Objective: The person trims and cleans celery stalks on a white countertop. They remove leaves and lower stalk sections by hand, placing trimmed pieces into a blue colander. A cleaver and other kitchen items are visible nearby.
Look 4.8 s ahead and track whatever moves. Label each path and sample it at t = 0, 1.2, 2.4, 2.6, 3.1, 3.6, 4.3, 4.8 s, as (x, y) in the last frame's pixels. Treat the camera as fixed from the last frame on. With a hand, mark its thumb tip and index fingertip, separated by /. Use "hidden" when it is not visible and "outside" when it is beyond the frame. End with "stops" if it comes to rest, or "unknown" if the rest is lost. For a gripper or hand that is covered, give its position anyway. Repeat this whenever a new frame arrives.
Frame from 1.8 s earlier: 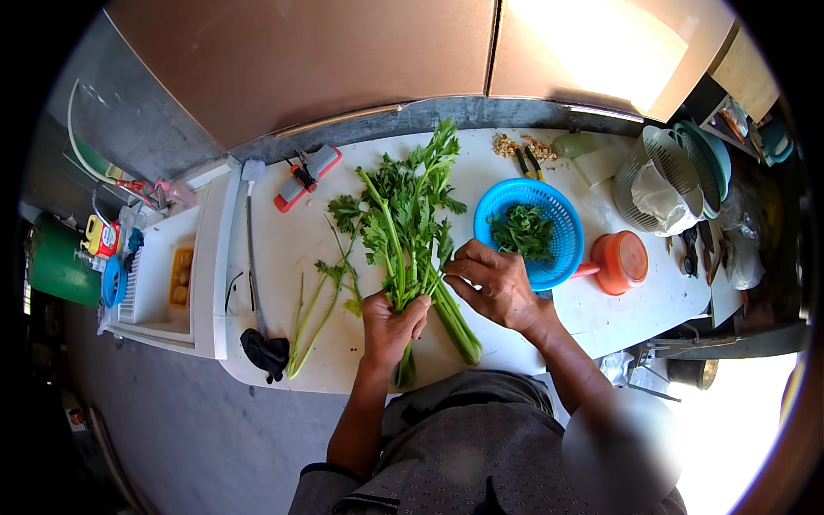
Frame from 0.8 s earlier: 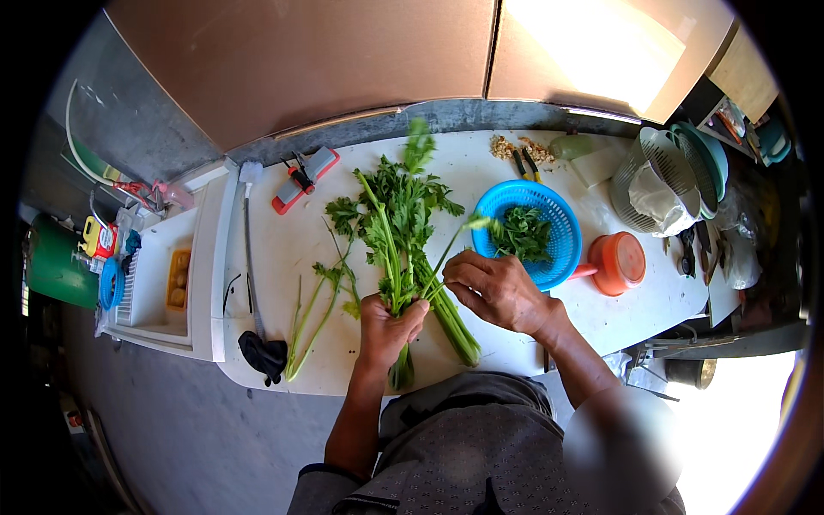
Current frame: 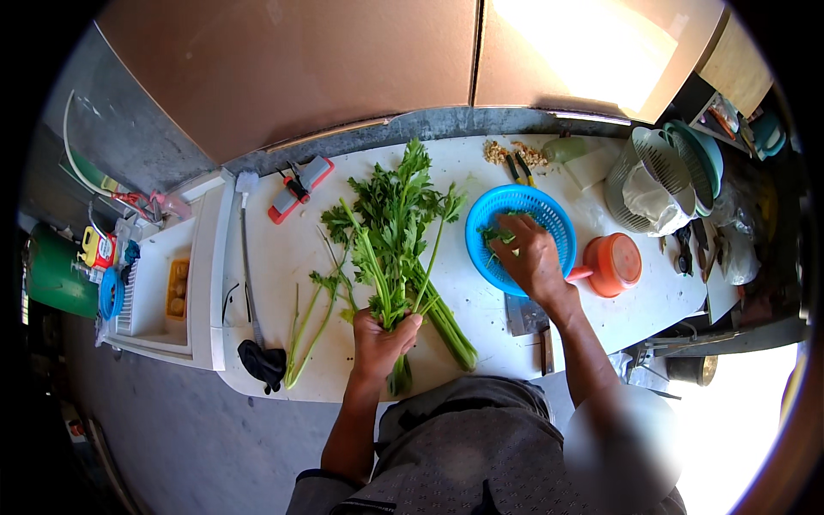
celery bunch with long pale stalks: (388, 296) (410, 279) (420, 273) (420, 272) (425, 271) (412, 273) (414, 271) (433, 276)
left hand: (417, 316)/(410, 320) (438, 277)/(431, 272) (447, 246)/(446, 253) (447, 246)/(447, 252) (454, 247)/(448, 258) (438, 253)/(446, 249) (442, 252)/(454, 265) (455, 265)/(471, 254)
right hand: (498, 244)/(495, 229) (471, 234)/(478, 228) (473, 229)/(469, 234) (476, 222)/(471, 234) (478, 228)/(478, 221) (507, 216)/(503, 200) (527, 206)/(530, 185) (495, 240)/(469, 168)

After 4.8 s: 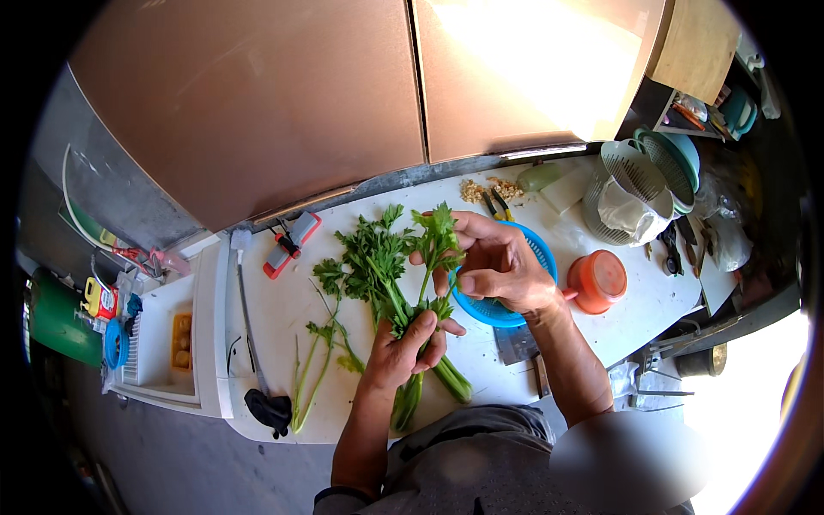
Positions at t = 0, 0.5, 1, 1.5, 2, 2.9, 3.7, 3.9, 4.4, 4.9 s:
celery bunch with long pale stalks: (407, 322) (416, 326) (414, 325) (409, 327) (402, 332) (401, 333) (399, 346) (400, 344) (406, 336) (405, 335)
left hand: (428, 310)/(443, 297) (435, 319)/(450, 306) (431, 318)/(453, 319) (427, 298)/(435, 295) (415, 278)/(414, 280) (408, 283)/(406, 285) (391, 271)/(394, 278) (388, 267)/(390, 269) (387, 314)/(367, 272) (398, 343)/(399, 335)
right hand: (454, 286)/(427, 224) (457, 273)/(432, 229) (451, 271)/(449, 254) (442, 266)/(446, 256) (429, 279)/(425, 270) (472, 260)/(463, 246) (516, 251)/(519, 232) (474, 306)/(470, 271) (410, 348)/(408, 343) (415, 338)/(411, 335)

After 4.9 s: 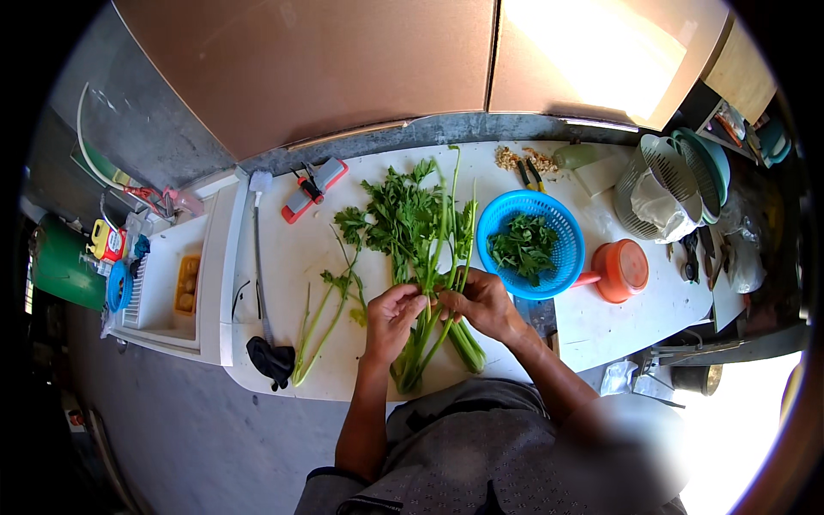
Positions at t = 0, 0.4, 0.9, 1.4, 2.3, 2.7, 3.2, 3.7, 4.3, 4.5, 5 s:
celery bunch with long pale stalks: (431, 291) (420, 296) (428, 293) (430, 292) (430, 294) (431, 291) (431, 291) (432, 286) (436, 282) (434, 280) (421, 278)
left hand: (422, 299)/(424, 292) (404, 290)/(415, 287) (422, 297)/(416, 294) (420, 294)/(421, 292) (431, 292)/(429, 285) (435, 295)/(427, 292) (438, 297)/(432, 292) (442, 289)/(441, 291) (444, 288)/(444, 284) (440, 286)/(441, 282) (430, 285)/(427, 286)
right hand: (442, 295)/(438, 292) (447, 293)/(447, 290) (445, 293)/(450, 294) (448, 292)/(443, 283) (449, 285)/(451, 280) (447, 294)/(444, 281) (444, 297)/(444, 290) (448, 295)/(452, 288) (448, 290)/(455, 285) (453, 281)/(460, 274) (518, 242)/(516, 217)

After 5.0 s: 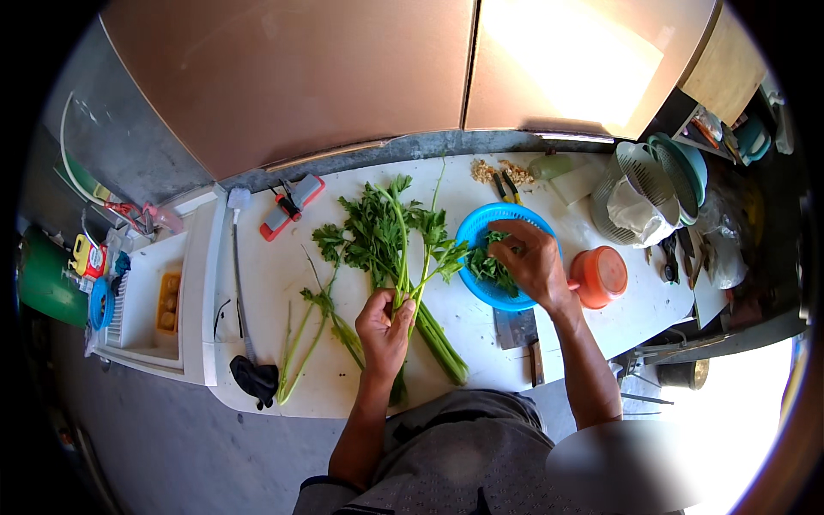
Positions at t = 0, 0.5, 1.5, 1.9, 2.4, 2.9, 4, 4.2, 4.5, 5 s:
celery bunch with long pale stalks: (402, 294) (403, 296) (414, 293) (408, 291) (416, 294) (409, 290) (383, 305) (394, 306) (395, 306) (313, 312)
left hand: (411, 301)/(408, 301) (411, 304)/(408, 304) (433, 307)/(423, 294) (435, 288)/(424, 286) (423, 287)/(420, 286) (424, 283)/(421, 284) (398, 273)/(395, 276) (406, 274)/(403, 271) (379, 315)/(355, 272) (343, 367)/(340, 362)
right hand: (497, 255)/(495, 231) (453, 284)/(448, 274) (435, 272)/(439, 264) (432, 278)/(447, 278) (431, 278)/(432, 288) (440, 290)/(441, 279) (495, 285)/(502, 259) (418, 352)/(419, 323) (390, 341)/(396, 340) (393, 329)/(391, 315)

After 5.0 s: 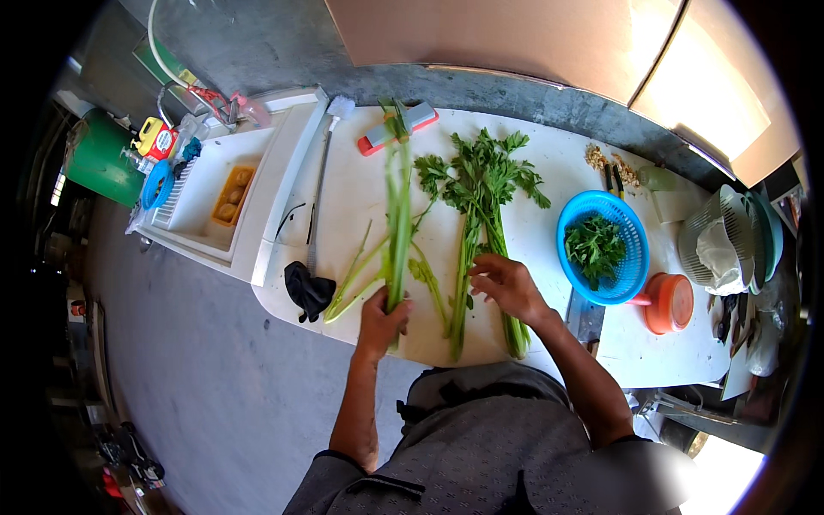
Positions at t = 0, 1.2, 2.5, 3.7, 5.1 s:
celery bunch with long pale stalks: (399, 238) (364, 235) (366, 252) stops
thick dark green celery bunch: (503, 264) (531, 260) (534, 265) (567, 253) (567, 253)
small thin celery sprig: (424, 268) (424, 268) (424, 268) (457, 256) (510, 288)
thin forked celery stalk: (358, 277) (376, 246) (350, 285) stops
left hand: (409, 303)/(406, 298) (365, 291)/(351, 283) (444, 322)/(427, 313) (457, 284)/(447, 282) (488, 298)/(486, 299)
right hand: (476, 280)/(476, 265) (541, 299)/(536, 281) (541, 310)/(548, 288) (520, 304)/(522, 285) (536, 277)/(527, 268)

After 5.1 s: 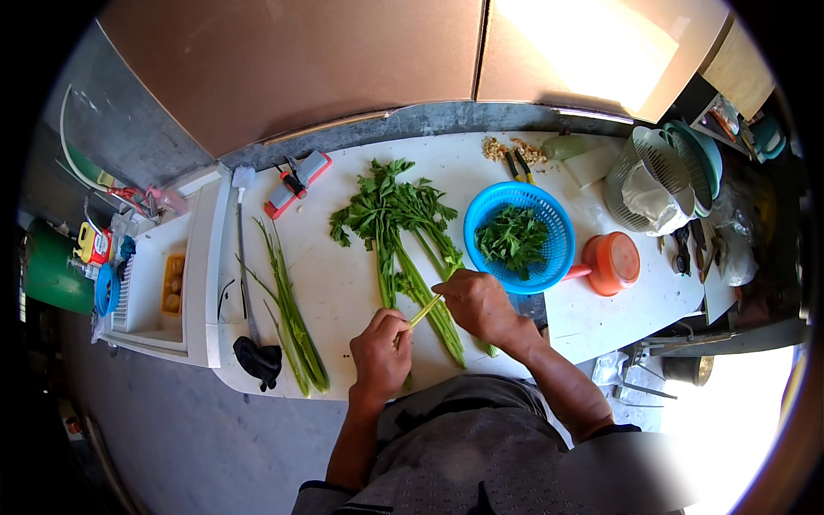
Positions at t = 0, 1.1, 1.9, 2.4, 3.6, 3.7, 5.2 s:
small thin celery sprig: (422, 313) (426, 295) (434, 265) (435, 266) (436, 291) (437, 294) hidden
left hand: (409, 326)/(406, 328) (415, 334)/(402, 322) (429, 272)/(430, 266) (431, 273)/(430, 273) (429, 304)/(423, 308) (423, 306)/(419, 311) (402, 319)/(393, 303)
right hand: (452, 291)/(440, 286) (468, 254)/(467, 243) (444, 277)/(443, 265) (443, 280)/(445, 272) (450, 282)/(445, 279) (457, 272)/(451, 271) (402, 315)/(402, 297)

